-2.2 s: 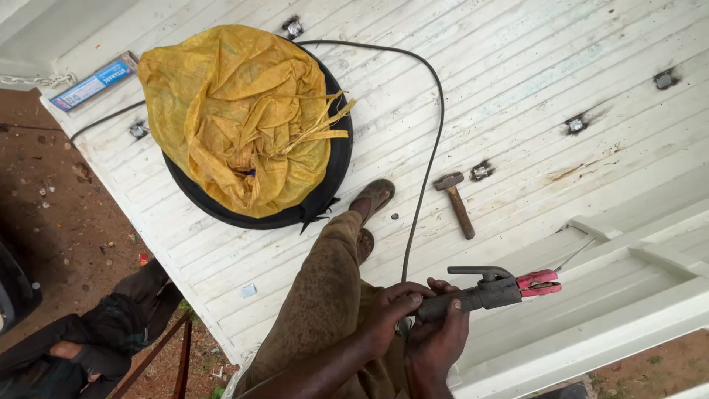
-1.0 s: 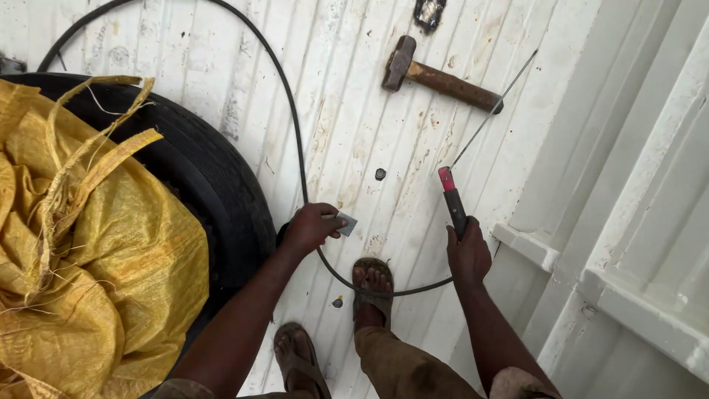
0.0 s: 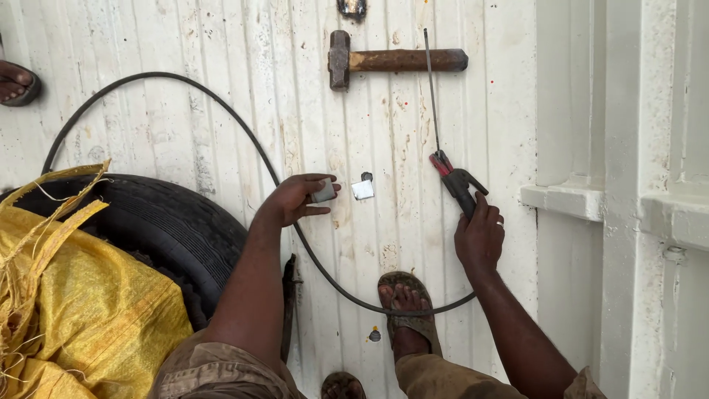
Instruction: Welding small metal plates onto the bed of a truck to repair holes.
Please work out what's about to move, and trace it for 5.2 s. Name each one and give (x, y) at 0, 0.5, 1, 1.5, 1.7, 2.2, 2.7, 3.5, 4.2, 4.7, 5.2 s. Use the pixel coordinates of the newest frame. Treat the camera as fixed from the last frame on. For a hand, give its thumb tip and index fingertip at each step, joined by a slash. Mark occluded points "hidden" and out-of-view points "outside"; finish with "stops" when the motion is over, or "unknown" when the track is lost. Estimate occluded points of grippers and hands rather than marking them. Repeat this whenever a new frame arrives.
red and black welding electrode holder with rod: (458, 186) (473, 200) (471, 194) (470, 197) (473, 198) (476, 194) stops
small square metal plate: (322, 191) (329, 217) (325, 215) (321, 213) (325, 211) (355, 167) (357, 173) (357, 175) (358, 175) (364, 175) (364, 175)
small square metal plate: (363, 190) (363, 190) (360, 188) (310, 188) stops
left hand: (324, 182)/(334, 179) (329, 212)/(328, 209) (353, 199)/(355, 175) (287, 195)/(291, 175) (327, 213)/(316, 196) (365, 174)/(343, 158) (354, 185)/(352, 163) (354, 189)/(353, 165) (356, 176)/(348, 148) (354, 55)/(323, 55) (340, 70)/(332, 80)
right hand: (463, 217)/(481, 193) (466, 231)/(487, 215) (465, 228)/(485, 212) (464, 227)/(485, 213) (466, 228)/(486, 213) (471, 224)/(490, 209) stops

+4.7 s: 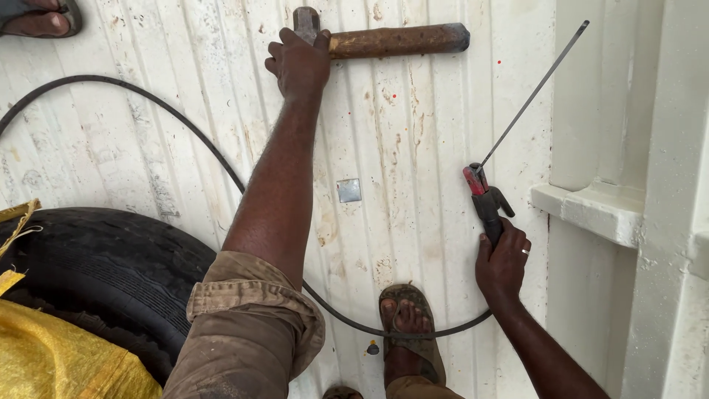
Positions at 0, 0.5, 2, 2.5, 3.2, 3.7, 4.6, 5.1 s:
red and black welding electrode holder with rod: (485, 204) (488, 202) (480, 363) (478, 352) (482, 352) (467, 356) (465, 339) (446, 339)
hammer with wooden handle: (371, 43) (357, 70) (286, 276) (280, 266) (265, 256) (274, 258) (277, 262) (277, 244)
left hand: (330, 36)/(291, 37) (311, 64)/(303, 74) (278, 252)/(242, 222) (287, 255)/(246, 210) (280, 242)/(238, 200) (289, 247)/(253, 209) (311, 253)/(266, 221) (305, 254)/(268, 221)
right hand: (482, 236)/(502, 217) (486, 231)/(504, 215) outside/(500, 371) outside/(516, 366) outside/(520, 365) outside/(507, 366) (512, 395)/(505, 353) (492, 392)/(491, 353)

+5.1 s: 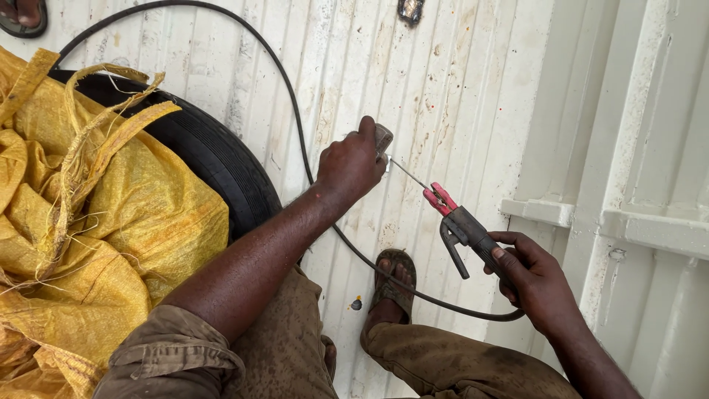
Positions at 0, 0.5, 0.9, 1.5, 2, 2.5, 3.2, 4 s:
red and black welding electrode holder with rod: (466, 226) (474, 229) (464, 240) (453, 248) (452, 247) (452, 248) (455, 248) (459, 250)
right hand: (495, 248)/(490, 240) (505, 257)/(495, 244) (495, 267)/(489, 251) (479, 276)/(477, 259) (478, 277)/(476, 259) (478, 278)/(477, 260) (478, 278)/(479, 260) (482, 280)/(484, 262)

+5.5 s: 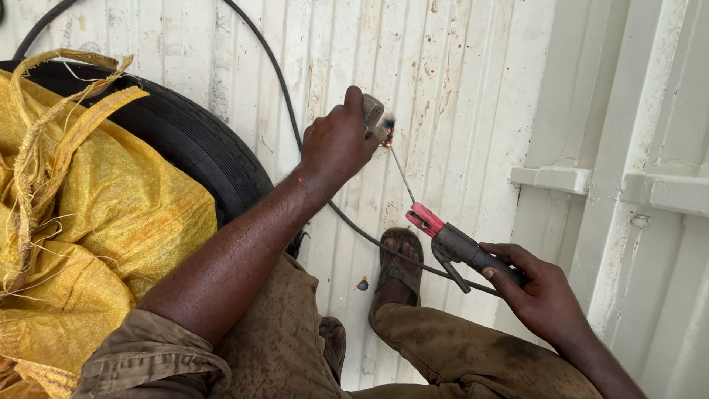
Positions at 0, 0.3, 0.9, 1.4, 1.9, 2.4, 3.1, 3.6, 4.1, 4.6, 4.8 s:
red and black welding electrode holder with rod: (454, 241) (451, 241) (457, 239) (452, 241) (486, 230) (501, 254) (477, 276) (452, 258) (455, 255) stops
hammer with wooden handle: (373, 114) (372, 113) (371, 113) (371, 113) (372, 122) (398, 116) (402, 118) (443, 126) stops
left hand: (378, 137)/(354, 104) (375, 136)/(352, 103) (374, 139)/(353, 103) (372, 138)/(352, 101) (370, 147)/(355, 111) (395, 139)/(394, 86) (397, 138)/(393, 100) (418, 145)/(429, 112) (418, 147)/(427, 112) (430, 147)/(430, 117) (431, 148)/(430, 119)
right hand: (483, 267)/(485, 251) (479, 267)/(482, 252) (486, 269)/(486, 250) (478, 266)/(482, 251) (510, 267)/(508, 245) (509, 288)/(515, 268) (493, 308)/(494, 281) (466, 287)/(470, 264) stops

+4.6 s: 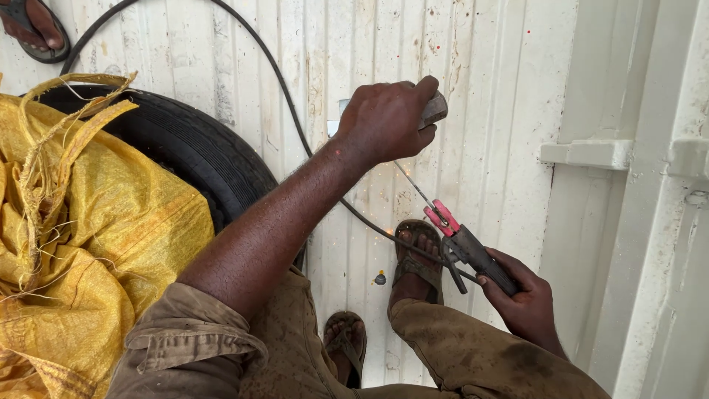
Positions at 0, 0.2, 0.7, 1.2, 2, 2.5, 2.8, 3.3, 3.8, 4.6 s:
red and black welding electrode holder with rod: (469, 245) (467, 242) (468, 242) (466, 243) (465, 244) (464, 242) (465, 240) (556, 244) (576, 182) (556, 127)
hammer with wooden handle: (434, 109) (434, 109) (433, 111) (432, 111) (431, 112) (430, 113) (430, 111) (414, 102) (373, 87) (300, 66)
left hand: (423, 130)/(420, 96) (424, 130)/(420, 98) (422, 132)/(420, 97) (421, 133)/(420, 96) (420, 132)/(418, 94) (420, 133)/(418, 96) (420, 132)/(419, 93) (407, 125)/(410, 85) (378, 108)/(377, 58) (309, 82)/(295, 40)
right hand: (481, 278)/(487, 252) (480, 276)/(486, 250) (480, 275)/(486, 249) (480, 278)/(487, 251) (478, 276)/(485, 249) (478, 275)/(484, 247) (477, 274)/(483, 246) (552, 282)/(562, 255) (580, 213)/(584, 204) (557, 181)/(586, 122)

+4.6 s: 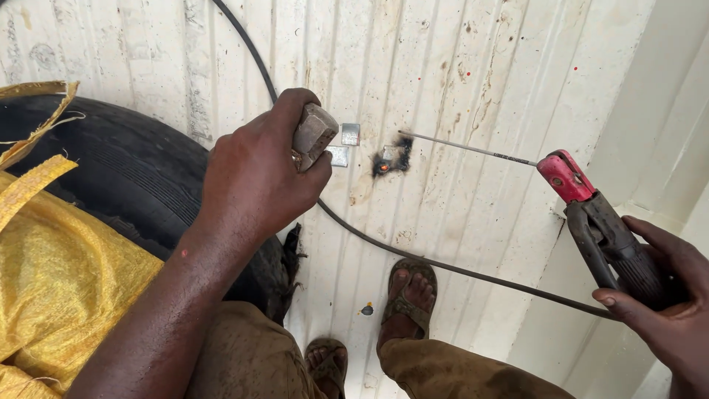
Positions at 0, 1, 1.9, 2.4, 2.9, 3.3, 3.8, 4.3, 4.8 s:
red and black welding electrode holder with rod: (598, 224) (566, 209) (559, 211) (561, 213) (560, 210) (572, 212) (562, 211) (563, 210) (568, 213)
hammer with wooden handle: (314, 135) (336, 140) (337, 139) (333, 142) (334, 136) stops
left hand: (323, 157)/(309, 101) (336, 164)/(328, 110) (337, 164)/(329, 106) (332, 161)/(327, 112) (334, 159)/(328, 104) stops
right hand: (590, 289)/(634, 227) (566, 274)/(599, 210) (556, 280)/(590, 212) (561, 280)/(594, 213) (558, 277)/(592, 210) (567, 284)/(607, 217) (558, 279)/(592, 212) (558, 278)/(596, 214) (563, 287)/(602, 217)

